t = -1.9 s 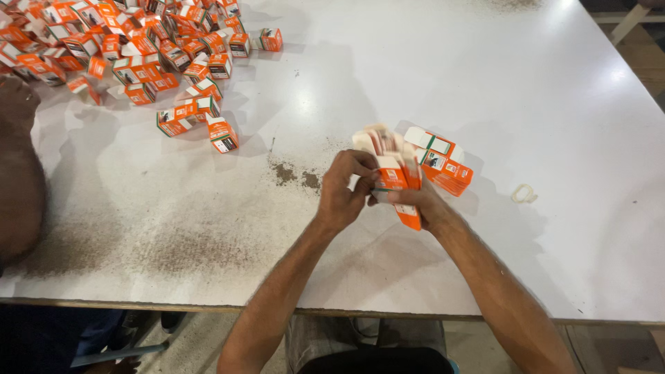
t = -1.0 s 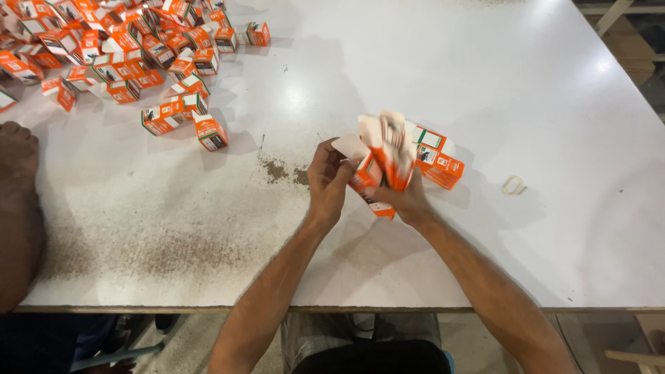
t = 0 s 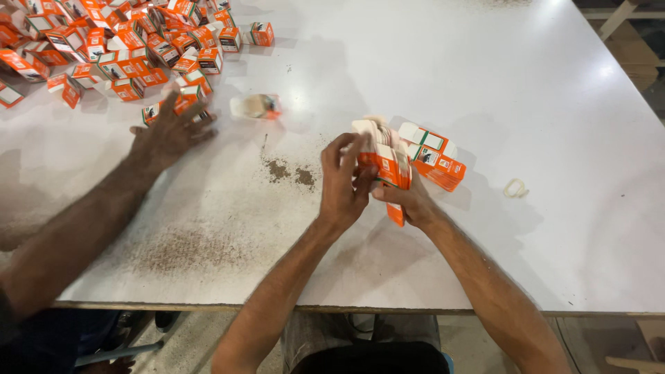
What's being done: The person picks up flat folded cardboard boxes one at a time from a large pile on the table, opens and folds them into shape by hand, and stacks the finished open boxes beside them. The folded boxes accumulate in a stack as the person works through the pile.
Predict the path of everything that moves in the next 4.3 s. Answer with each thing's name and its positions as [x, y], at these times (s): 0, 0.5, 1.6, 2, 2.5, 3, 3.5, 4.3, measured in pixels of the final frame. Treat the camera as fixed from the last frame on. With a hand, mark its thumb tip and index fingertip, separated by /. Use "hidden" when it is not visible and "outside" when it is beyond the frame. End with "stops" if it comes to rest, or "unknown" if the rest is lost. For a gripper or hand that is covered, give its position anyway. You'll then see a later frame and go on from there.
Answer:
bundle of flat orange cartons: [391, 161] [400, 151] [406, 146] [404, 148] [402, 149] [390, 154] [400, 150] [399, 148]
small orange carton: [260, 106] [233, 91] stops
small orange carton: [376, 164] [383, 187] [386, 183] [303, 106] [246, 44] stops
small orange carton: hidden hidden hidden hidden [383, 169] [379, 182] stops
left hand: [368, 169]/[363, 142] [369, 168]/[369, 142] [360, 166]/[369, 160] [329, 160]/[322, 137] [358, 162]/[350, 164] [381, 185]/[361, 165] [370, 165]/[368, 167] [361, 158]/[362, 157]
right hand: [377, 194]/[368, 155] [380, 186]/[379, 153] [387, 173]/[384, 151] [371, 179]/[384, 138] [397, 176]/[372, 153] [386, 182]/[368, 161] [378, 188]/[377, 156] [384, 183]/[379, 158]

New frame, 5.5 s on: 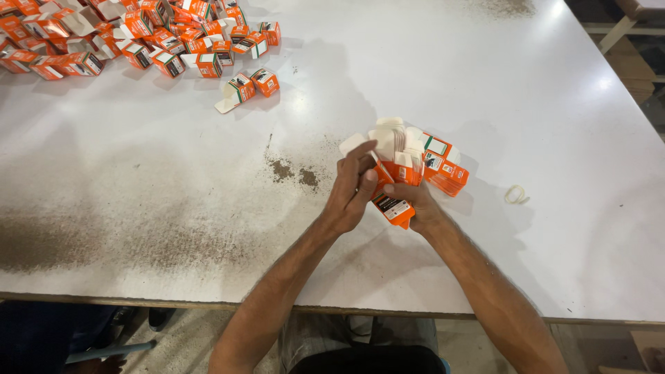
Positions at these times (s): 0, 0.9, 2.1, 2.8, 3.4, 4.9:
bundle of flat orange cartons: [401, 156] [404, 157] [393, 168] [403, 159] [398, 162] [400, 157]
small orange carton: [389, 194] [387, 193] [244, 58] [244, 58] [244, 58] hidden
small orange carton: hidden hidden [393, 182] [384, 184] [374, 185] [283, 87]
left hand: [375, 170]/[375, 143] [367, 167]/[367, 160] [373, 179]/[378, 159] [369, 167]/[363, 154] [363, 169]/[359, 149] [370, 172]/[363, 168]
right hand: [388, 186]/[379, 161] [385, 182]/[378, 164] [381, 192]/[371, 164] [371, 192]/[375, 162] [367, 197]/[376, 160] [395, 185]/[377, 162]

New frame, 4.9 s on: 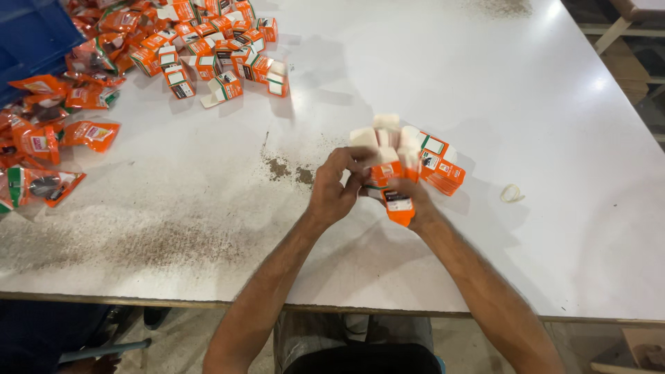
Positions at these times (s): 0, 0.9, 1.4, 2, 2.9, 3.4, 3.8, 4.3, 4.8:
small orange carton: [389, 187] [374, 190] [386, 188] [261, 131] stops
small orange carton: hidden hidden hidden [385, 172] [377, 185] [375, 187] [380, 188] [247, 54] hidden
left hand: [366, 170]/[360, 166] [354, 164]/[353, 154] [361, 168]/[365, 166] [370, 178]/[375, 146] [366, 166]/[355, 148] [353, 159]/[354, 149] [357, 163]/[361, 163] [333, 151]/[311, 122] [365, 169]/[360, 167]
right hand: [391, 183]/[373, 161] [367, 194]/[370, 157] [383, 178]/[384, 153] [378, 181]/[372, 158] [375, 187]/[376, 153] [377, 188]/[376, 157] [381, 177]/[376, 161] [373, 180]/[381, 148] [391, 172]/[373, 160]

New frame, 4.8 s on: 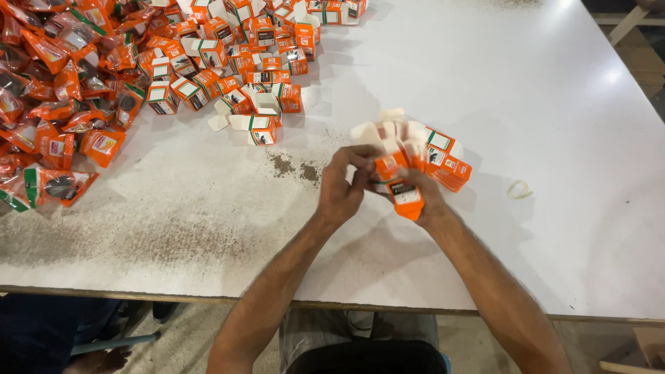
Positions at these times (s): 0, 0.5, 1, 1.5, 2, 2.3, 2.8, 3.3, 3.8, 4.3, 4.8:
bundle of flat orange cartons: [403, 151] [402, 156] [404, 149] [406, 151] [391, 162] [402, 147] [404, 151] [404, 148] [416, 146] [394, 155] [397, 150]
small orange carton: [395, 179] [379, 171] [385, 186] [380, 167] [230, 41] [230, 41] [230, 41] hidden hidden hidden hidden
small orange carton: hidden hidden hidden hidden [386, 176] [391, 175] [382, 178] [380, 183] [391, 183] [260, 41] [258, 46]
small orange carton: hidden hidden hidden hidden hidden hidden hidden hidden hidden [385, 170] [388, 192]
left hand: [370, 165]/[365, 163] [362, 155]/[368, 175] [364, 161]/[364, 158] [368, 162]/[360, 159] [373, 171]/[373, 158] [362, 161]/[356, 161] [359, 160]/[363, 165] [359, 158]/[364, 152] [374, 166]/[376, 163] [370, 170]/[373, 142] [365, 164]/[366, 146]
right hand: [397, 168]/[379, 156] [373, 187]/[379, 154] [386, 181]/[386, 153] [374, 183]/[384, 152] [379, 194]/[366, 163] [401, 173]/[375, 157] [371, 184]/[375, 151] [378, 183]/[380, 151] [385, 172]/[385, 157] [382, 179]/[374, 153] [385, 182]/[379, 153]

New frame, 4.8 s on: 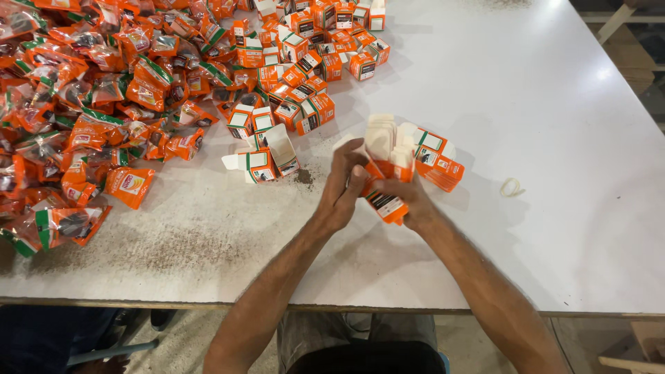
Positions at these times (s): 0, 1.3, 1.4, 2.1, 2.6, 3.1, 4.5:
bundle of flat orange cartons: [391, 152] [400, 147] [402, 148] [375, 162] [389, 153] [388, 150] [408, 148]
small orange carton: [382, 193] [381, 189] [380, 183] [259, 68] stops
small orange carton: hidden hidden hidden [370, 182] [376, 197] [374, 184] [297, 97]
left hand: [359, 166]/[360, 148] [359, 167]/[363, 169] [367, 172]/[366, 173] [365, 184]/[364, 171] [363, 170]/[358, 152] [353, 164]/[359, 170] [316, 147]/[306, 136]
right hand: [380, 184]/[373, 154] [380, 174]/[379, 153] [372, 177]/[373, 156] [363, 189]/[350, 176] [370, 188]/[369, 162] [371, 187]/[375, 157] [377, 173]/[385, 139]

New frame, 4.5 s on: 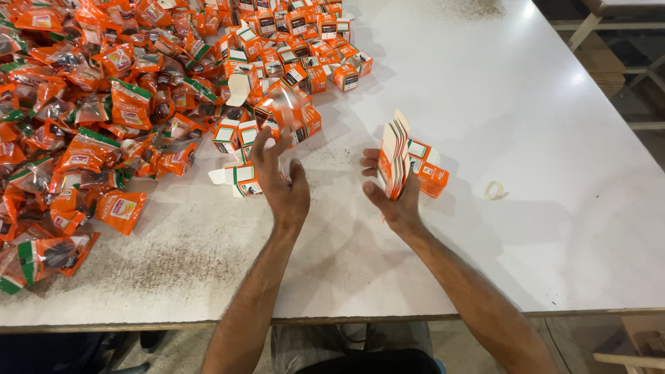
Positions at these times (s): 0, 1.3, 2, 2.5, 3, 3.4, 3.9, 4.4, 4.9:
bundle of flat orange cartons: [394, 156] [365, 186] [387, 158] [379, 160] [379, 159] [381, 157] [376, 157] [382, 156] [367, 169]
small orange carton: [283, 109] [213, 84] stops
small orange carton: hidden [352, 190] [368, 199] [262, 98] [228, 103] stops
small orange carton: hidden hidden hidden hidden [371, 187] [362, 194] [356, 196] [364, 198] [261, 118]
left hand: [304, 158]/[293, 147] [339, 174]/[334, 164] [350, 178]/[351, 177] [326, 172]/[315, 140] [346, 176]/[342, 174] [345, 179]/[342, 170] [337, 169]/[340, 167] [344, 176]/[348, 177] [334, 172]/[321, 143]
right hand: [364, 182]/[372, 147] [345, 207]/[360, 157] [368, 182]/[366, 158] [360, 184]/[356, 157] [376, 176]/[358, 171] [357, 189]/[357, 163] [353, 188]/[352, 158] [361, 180]/[359, 163] [360, 186]/[349, 163]

